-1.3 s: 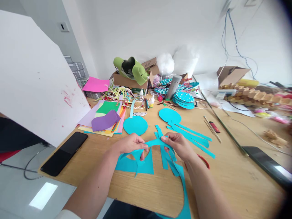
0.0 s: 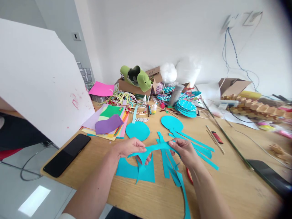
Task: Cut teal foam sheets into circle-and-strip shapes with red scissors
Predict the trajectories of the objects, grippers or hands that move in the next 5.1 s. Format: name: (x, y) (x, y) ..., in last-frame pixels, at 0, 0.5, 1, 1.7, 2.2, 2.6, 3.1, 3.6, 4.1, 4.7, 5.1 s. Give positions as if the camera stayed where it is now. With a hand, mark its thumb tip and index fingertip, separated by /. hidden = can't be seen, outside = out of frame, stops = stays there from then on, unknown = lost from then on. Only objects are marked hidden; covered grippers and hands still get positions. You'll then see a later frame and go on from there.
teal foam strip with curved cutouts: (156, 147) (157, 147) (157, 147) (155, 153) (158, 148) (159, 147) (158, 147) (158, 150) (157, 154) (155, 158) (153, 159)
left hand: (150, 151)/(150, 159) (149, 154)/(151, 160) (148, 154)/(152, 156) (146, 163)/(144, 168) (152, 151)/(146, 157) (155, 150)/(150, 153) (153, 146)/(149, 153) (153, 149)/(148, 154) (151, 151)/(149, 152) (153, 155)/(150, 158) (153, 156)/(150, 160)
right hand: (168, 142)/(170, 149) (169, 141)/(172, 148) (170, 141)/(173, 147) (167, 145)/(170, 152) (168, 143)/(171, 151) (167, 142)/(171, 152) (166, 142)/(171, 153) (165, 145)/(172, 155) (166, 153)/(170, 164) (159, 157)/(165, 167) (156, 159)/(159, 169)

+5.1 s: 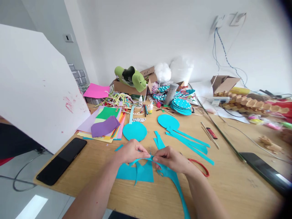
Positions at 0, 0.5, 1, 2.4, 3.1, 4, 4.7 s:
teal foam strip with curved cutouts: (150, 159) (151, 147) (152, 148) (148, 136) (146, 133) (139, 134) (138, 131)
red scissors: (197, 166) (197, 166) (197, 166) (197, 166) (197, 166) (189, 165) (157, 147)
left hand: (150, 156)/(148, 160) (146, 145)/(143, 149) (147, 148)/(142, 153) (144, 135)/(144, 135) (135, 129)/(141, 132) (141, 132)/(141, 134) (142, 133)/(143, 137)
right hand: (153, 159)/(157, 168) (170, 143)/(167, 147) (160, 144)/(161, 153) (160, 140)/(156, 146) (155, 143)/(154, 150) (204, 175)/(194, 169) (147, 147)/(154, 150)

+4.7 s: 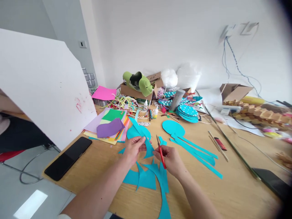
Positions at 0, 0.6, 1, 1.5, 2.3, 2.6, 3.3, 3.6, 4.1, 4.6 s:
teal foam strip with curved cutouts: (142, 135) (145, 131) (146, 132) (154, 131) (149, 151) (148, 141) (151, 140) (152, 140) (144, 134) (147, 136)
red scissors: (161, 153) (162, 155) (159, 155) (167, 154) (164, 162) (191, 155) (175, 155) (176, 152) (169, 158) (167, 161)
left hand: (147, 137)/(147, 142) (152, 142)/(150, 143) (153, 144)/(148, 143) (151, 141)/(147, 149) (145, 148)/(148, 153) (146, 141)/(141, 143) (154, 133)/(151, 132) (159, 142)/(154, 135) (149, 137)/(147, 130) (153, 142)/(151, 132)
right hand: (151, 152)/(157, 156) (157, 151)/(161, 158) (159, 153)/(163, 161) (159, 149)/(162, 156) (160, 157)/(163, 163) (171, 146)/(172, 147) (157, 149)/(160, 150) (162, 146)/(163, 149) (159, 148)/(158, 164) (155, 152)/(156, 167)

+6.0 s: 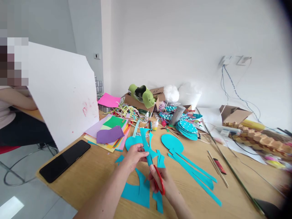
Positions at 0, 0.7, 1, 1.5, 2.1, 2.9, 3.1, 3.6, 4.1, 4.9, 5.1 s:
teal foam strip with curved cutouts: (147, 148) (146, 147) (147, 148) (148, 149) (149, 151) (149, 153) (150, 154) (151, 155) (151, 157) (151, 159) (151, 160)
left hand: (152, 153)/(148, 148) (152, 153)/(148, 149) (153, 154)/(147, 150) (154, 156)/(148, 149) (155, 159)/(151, 153) (152, 151)/(147, 152) (153, 151)/(147, 153) (154, 153)/(149, 155) stops

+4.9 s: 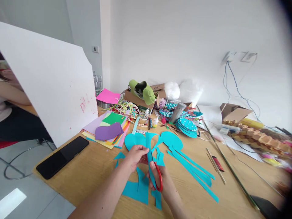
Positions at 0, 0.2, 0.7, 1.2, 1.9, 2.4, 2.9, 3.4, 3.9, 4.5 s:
teal foam strip with curved cutouts: (150, 157) (150, 158) (151, 159) (151, 162) (152, 163) (150, 165) (151, 166) (152, 168) stops
left hand: (153, 148)/(148, 152) (153, 149)/(148, 153) (154, 150)/(148, 154) (155, 152)/(149, 155) (156, 154)/(150, 157) (153, 148)/(148, 152) (154, 151)/(148, 153) stops

